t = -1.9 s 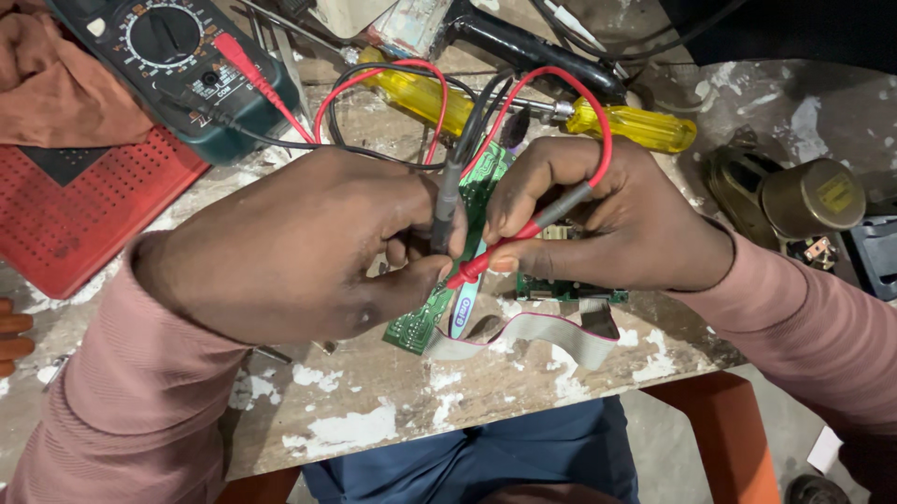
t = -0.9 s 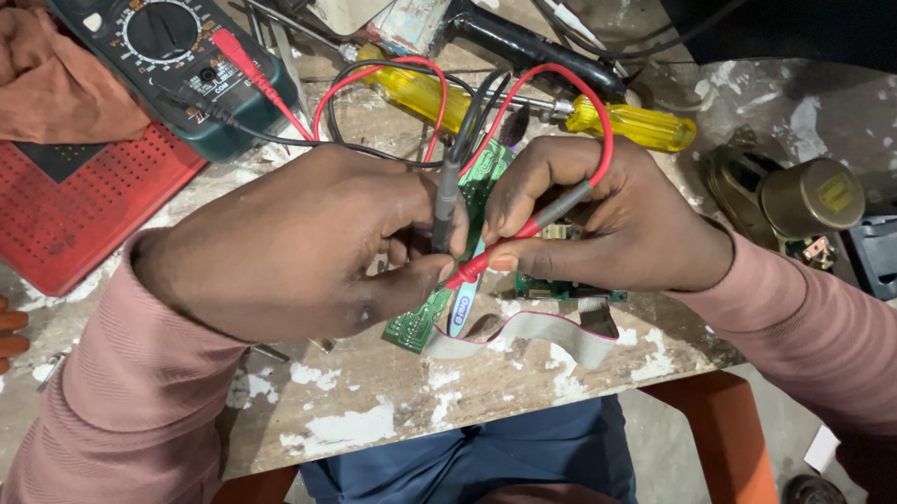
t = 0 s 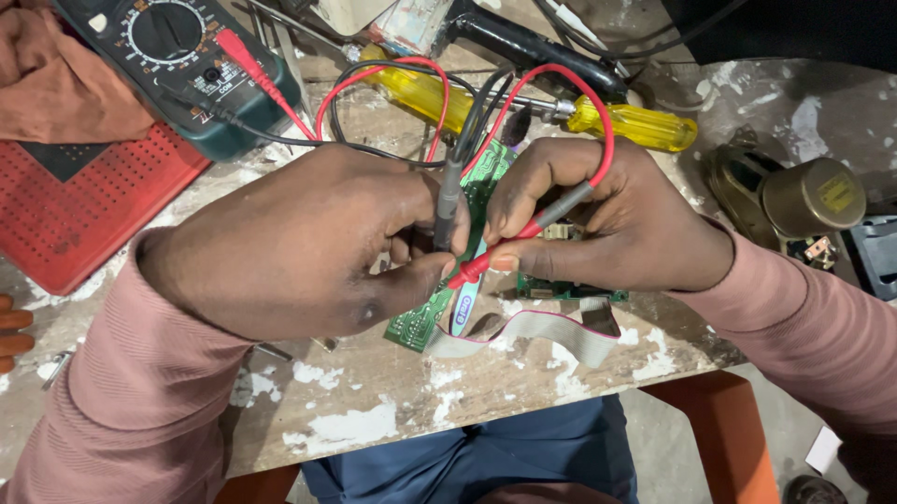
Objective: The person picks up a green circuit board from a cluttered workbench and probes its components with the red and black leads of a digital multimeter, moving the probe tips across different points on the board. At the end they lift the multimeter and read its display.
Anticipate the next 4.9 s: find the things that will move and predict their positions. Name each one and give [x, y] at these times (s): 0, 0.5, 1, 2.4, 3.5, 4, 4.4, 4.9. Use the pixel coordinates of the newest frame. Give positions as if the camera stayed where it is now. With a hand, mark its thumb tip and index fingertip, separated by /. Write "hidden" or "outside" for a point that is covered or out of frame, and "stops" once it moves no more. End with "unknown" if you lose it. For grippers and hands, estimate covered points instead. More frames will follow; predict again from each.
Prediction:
black multimeter probe: [446, 211] [442, 213] [435, 210] [426, 202] [425, 199] [421, 199] [422, 199] [421, 208]
left hand: [436, 281]/[417, 253] [428, 284]/[418, 250] [421, 283]/[421, 247] [421, 278]/[414, 234] [419, 274]/[406, 234] [415, 268]/[405, 230] [420, 274]/[413, 230] [407, 285]/[407, 249]
right hand: [508, 262]/[518, 232] [505, 261]/[514, 232] [502, 263]/[511, 233] [502, 265]/[512, 231] [501, 271]/[507, 237] [496, 272]/[504, 236] [498, 270]/[510, 233] [499, 280]/[510, 242]

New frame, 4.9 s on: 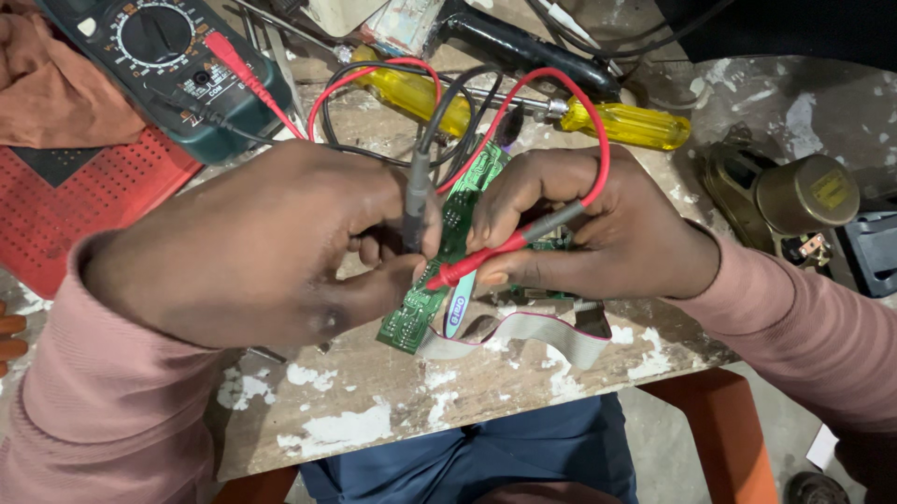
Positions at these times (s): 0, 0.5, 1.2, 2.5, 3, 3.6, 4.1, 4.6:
right hand: [493, 279]/[503, 242] [493, 294]/[503, 260] stops

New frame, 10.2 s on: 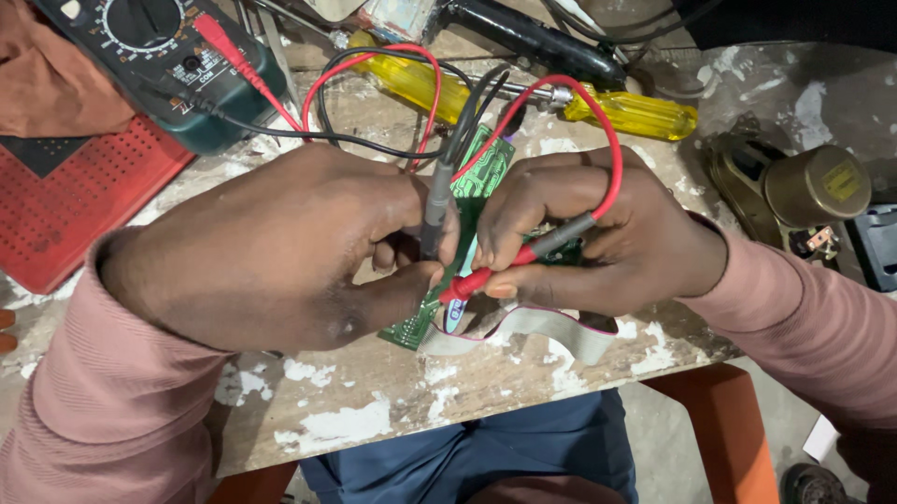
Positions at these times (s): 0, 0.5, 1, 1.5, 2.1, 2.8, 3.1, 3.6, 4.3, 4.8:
black multimeter probe: [435, 217] [433, 226] [440, 221] [453, 212] stops
left hand: [408, 291]/[401, 259] [394, 306]/[390, 278] [409, 302]/[395, 261] [423, 298]/[412, 264] [430, 288]/[418, 254] [430, 293]/[418, 259] [425, 291]/[408, 264] [424, 295]/[408, 264] [426, 298]/[410, 264] [431, 297]/[408, 262]
right hand: [500, 295]/[504, 268] [504, 304]/[512, 270] [507, 308]/[510, 277] [516, 304]/[521, 269] [515, 303]/[524, 269] [515, 303]/[521, 269] [514, 303]/[523, 269] [513, 307]/[519, 269] [509, 314]/[518, 272] [509, 315]/[520, 274]

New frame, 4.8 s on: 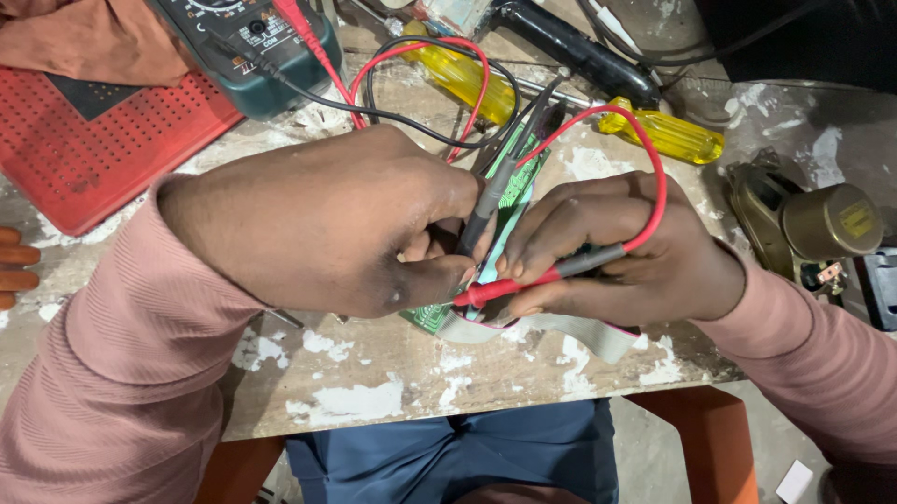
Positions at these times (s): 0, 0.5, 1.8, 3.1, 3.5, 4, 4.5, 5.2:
red multimeter probe: [542, 276] [543, 278] [540, 285] [543, 288] [538, 297] [539, 297] [538, 297] [533, 302]
left hand: [451, 292]/[431, 256] [449, 293]/[429, 257] [454, 302]/[438, 263] [445, 296]/[428, 264] [443, 296]/[447, 271] [430, 303]/[435, 272] [437, 312]/[431, 281] [438, 310]/[457, 281]
right hand: [523, 319]/[540, 279] [523, 326]/[538, 278] [525, 336]/[537, 288] [524, 339]/[535, 292] [520, 338]/[527, 297] [524, 339]/[528, 297] [523, 339]/[527, 297] [519, 348]/[523, 314]

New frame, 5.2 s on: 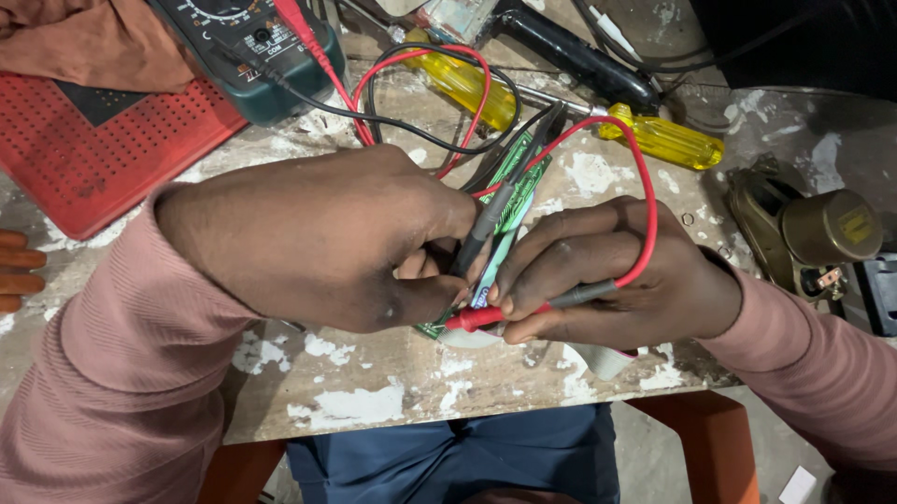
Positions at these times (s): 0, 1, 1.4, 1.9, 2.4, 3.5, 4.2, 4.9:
red multimeter probe: [534, 305] [610, 158] [587, 171] [555, 235] [564, 231] [671, 201] [628, 223] [564, 203]
black multimeter probe: [481, 232] [439, 136] [447, 163] [447, 180] [461, 168] [443, 179] [461, 184] [491, 175]
left hand: [440, 313]/[459, 284] [465, 201]/[467, 174] [463, 212]/[471, 182] [454, 238]/[472, 207] [464, 220]/[477, 187] [479, 231]/[482, 209] [474, 223]/[443, 214] [509, 207]/[468, 199]
right hand: [521, 350]/[525, 317] [614, 150]/[612, 139] [572, 161]/[577, 139] [536, 249]/[551, 209] [541, 246]/[563, 196] [665, 125]/[630, 128] [560, 206]/[538, 170] [557, 214]/[558, 147]

